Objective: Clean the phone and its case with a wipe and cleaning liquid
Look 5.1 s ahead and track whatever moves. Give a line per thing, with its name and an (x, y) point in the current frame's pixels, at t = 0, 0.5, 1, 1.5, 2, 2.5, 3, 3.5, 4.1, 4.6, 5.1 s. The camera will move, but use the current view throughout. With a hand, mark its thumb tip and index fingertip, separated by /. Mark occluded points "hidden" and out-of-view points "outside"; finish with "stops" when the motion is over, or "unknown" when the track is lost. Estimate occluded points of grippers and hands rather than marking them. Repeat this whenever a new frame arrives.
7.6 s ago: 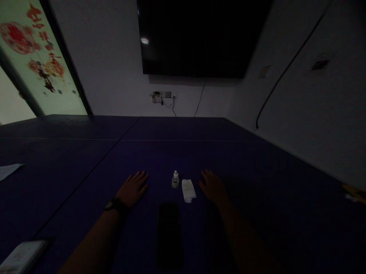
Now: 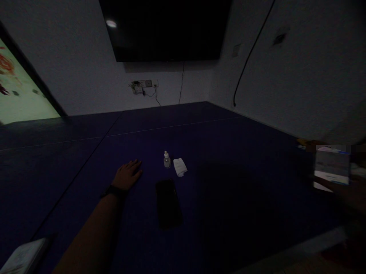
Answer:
second smartphone: hidden (323, 166) (304, 165) (293, 164) stops

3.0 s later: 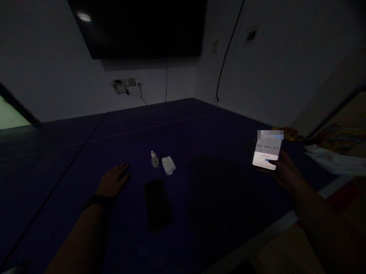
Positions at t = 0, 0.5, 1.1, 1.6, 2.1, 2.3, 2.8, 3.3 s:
second smartphone: (268, 151) (268, 151) (267, 151) (268, 151) (268, 151) (268, 151) (280, 152) (293, 160)
right hand: (264, 160)/(269, 150) (265, 160)/(269, 150) (267, 161)/(269, 150) (267, 160)/(270, 151) (267, 160)/(270, 151) (267, 160)/(270, 150) (286, 153)/(282, 148) (314, 153)/(297, 150)

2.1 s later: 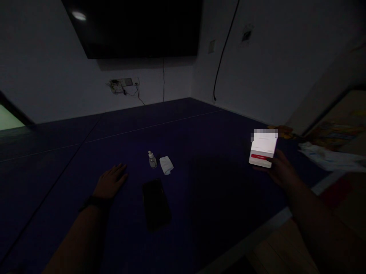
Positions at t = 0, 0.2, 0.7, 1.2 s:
second smartphone: (263, 149) (264, 149) (275, 150) (287, 157)
right hand: (263, 158)/(265, 149) (263, 158)/(265, 148) (281, 151)/(276, 146) (307, 150)/(291, 147)

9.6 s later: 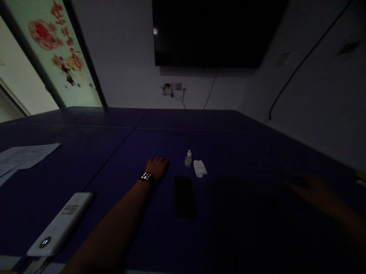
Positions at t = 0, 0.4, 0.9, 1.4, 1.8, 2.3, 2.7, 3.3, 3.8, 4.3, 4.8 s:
black phone in a case: (185, 196) (185, 196) (185, 196) (185, 196) (185, 196) (185, 196) (185, 196) (185, 196) (185, 196) (186, 193) (191, 191)
white folded wipe: (200, 168) (200, 168) (200, 168) (203, 165) (204, 167) (217, 172) (209, 164) (201, 169) (206, 172) stops
left hand: (166, 165)/(170, 163) (167, 166)/(169, 164) (167, 167)/(169, 165) (166, 168)/(169, 164) (174, 184)/(173, 169) (178, 191)/(177, 172) (173, 180)/(176, 174) (172, 180)/(177, 175) (176, 185)/(176, 177) unknown
right hand: (274, 173)/(271, 173) (201, 174)/(199, 164) (196, 177)/(196, 167) (204, 167)/(200, 166) (208, 165)/(201, 165) (219, 164)/(215, 164) (210, 162)/(209, 158) (197, 173)/(193, 169) (190, 181)/(191, 176) (182, 188)/(186, 175) (195, 175)/(190, 172)

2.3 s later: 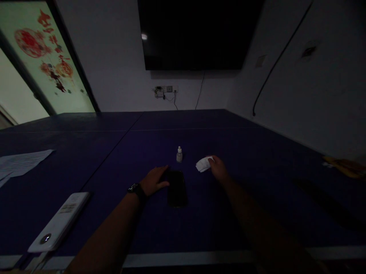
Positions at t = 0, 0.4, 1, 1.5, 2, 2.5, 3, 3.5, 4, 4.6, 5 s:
black phone in a case: (177, 188) (177, 188) (177, 188) (177, 188) (177, 184) (178, 179) (174, 184) (174, 188) stops
white folded wipe: (204, 164) (197, 157) (189, 162) stops
left hand: (170, 185)/(169, 167) (166, 175)/(169, 170) (165, 175)/(169, 171) (168, 179)/(169, 173) unknown
right hand: (207, 158)/(204, 158) (199, 156)/(199, 153) (188, 167)/(185, 164) (182, 174)/(183, 170) (174, 181)/(178, 169) (184, 167)/(179, 165) (178, 176)/(174, 178) (177, 181)/(173, 184) (179, 180)/(174, 184) (179, 182)/(175, 185) (180, 181)/(176, 187)

